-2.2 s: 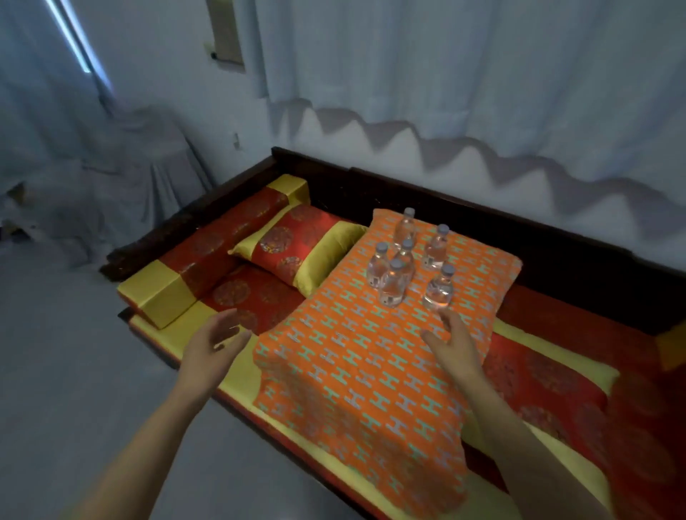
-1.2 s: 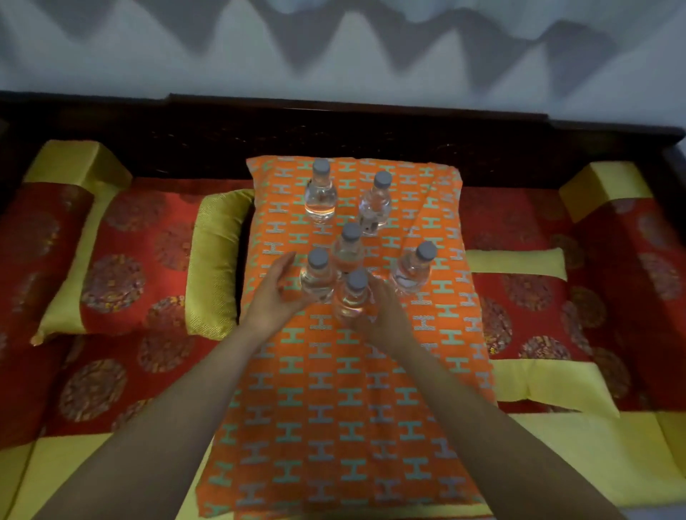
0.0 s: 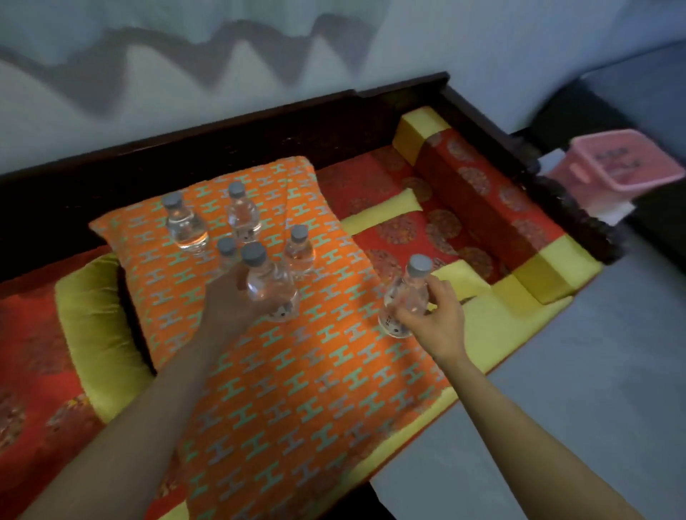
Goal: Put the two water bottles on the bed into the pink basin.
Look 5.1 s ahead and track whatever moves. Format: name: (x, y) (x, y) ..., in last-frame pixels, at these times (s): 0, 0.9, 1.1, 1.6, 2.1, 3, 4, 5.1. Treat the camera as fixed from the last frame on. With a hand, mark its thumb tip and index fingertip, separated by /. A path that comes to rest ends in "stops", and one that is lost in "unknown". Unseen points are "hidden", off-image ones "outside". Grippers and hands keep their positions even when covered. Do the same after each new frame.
clear water bottle with grey cap: (269, 283) (682, 285) outside outside outside (643, 154) (597, 182) (613, 176)
clear water bottle with grey cap: (405, 299) outside outside outside outside (674, 150) (613, 176) (623, 176)
left hand: (289, 300)/(270, 276) outside/(683, 275) outside outside outside (660, 161)/(639, 149) (608, 182)/(590, 177) (625, 140)/(617, 138)
right hand: (391, 306)/(405, 282) outside outside outside outside (681, 154)/(678, 144) (622, 177)/(614, 167) (653, 135)/(644, 131)

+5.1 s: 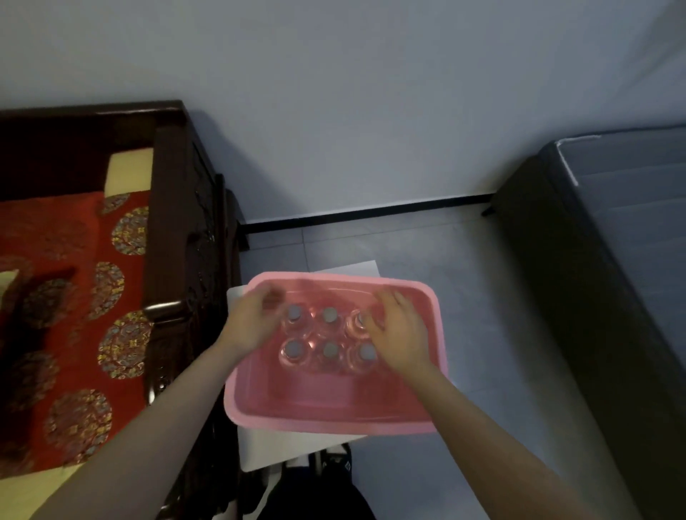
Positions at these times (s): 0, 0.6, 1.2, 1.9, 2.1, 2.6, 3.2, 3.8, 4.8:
left hand: (288, 307)/(285, 295) outside unknown
right hand: (367, 310)/(373, 293) (129, 206)/(161, 116) unknown

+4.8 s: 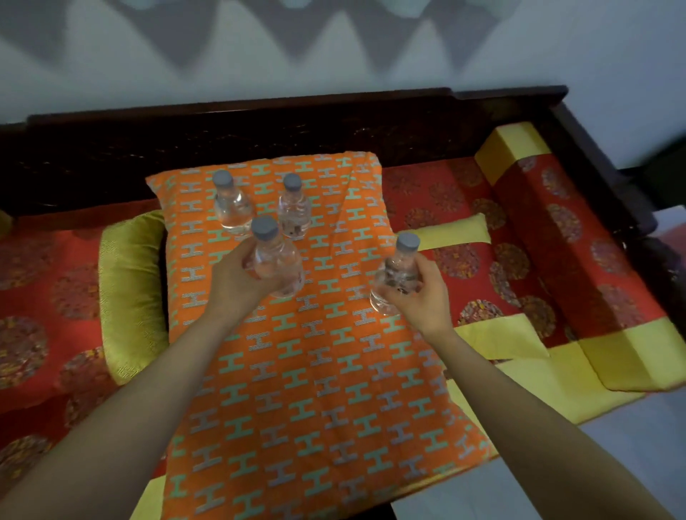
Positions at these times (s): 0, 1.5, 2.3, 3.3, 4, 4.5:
clear water bottle with grey cap: (275, 258) outside outside outside outside outside
clear water bottle with grey cap: (396, 274) outside outside outside outside outside
left hand: (293, 276)/(275, 244) outside outside outside outside outside
right hand: (378, 286)/(395, 262) outside outside outside outside outside

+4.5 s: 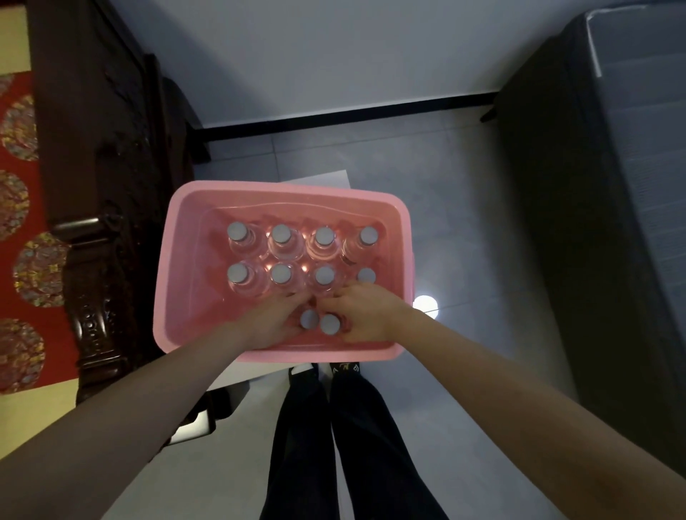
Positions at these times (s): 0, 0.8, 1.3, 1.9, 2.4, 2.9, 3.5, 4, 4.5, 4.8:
left hand: (303, 328)/(315, 309) (305, 325)/(316, 303) (282, 312)/(308, 299) outside unknown
right hand: (343, 329)/(329, 312) (348, 325)/(334, 316) (360, 309)/(356, 316) (180, 66)/outside unknown

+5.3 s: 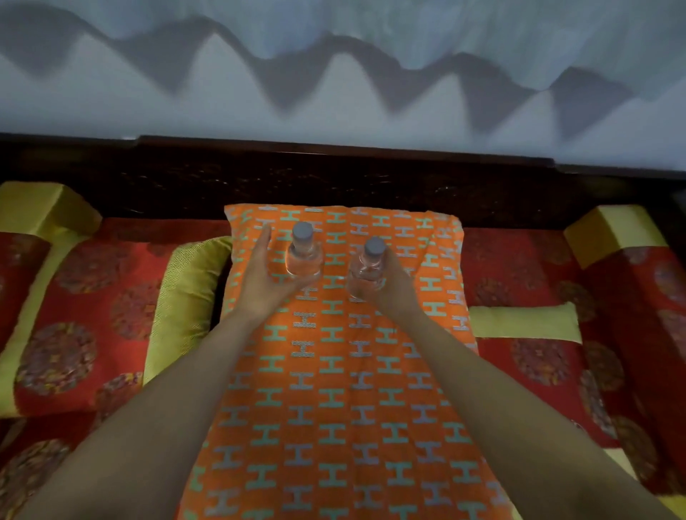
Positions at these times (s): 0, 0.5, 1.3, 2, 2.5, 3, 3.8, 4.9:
clear water bottle with grey cap: (303, 253) (303, 254) (292, 292) outside outside outside outside outside
clear water bottle with grey cap: (367, 270) (368, 270) (436, 302) outside outside outside outside outside
left hand: (319, 277)/(270, 225) (321, 273)/(305, 237) (321, 323)/(296, 279) outside outside outside outside outside
right hand: (350, 286)/(366, 254) (352, 279)/(377, 250) (424, 315)/(449, 277) outside unknown

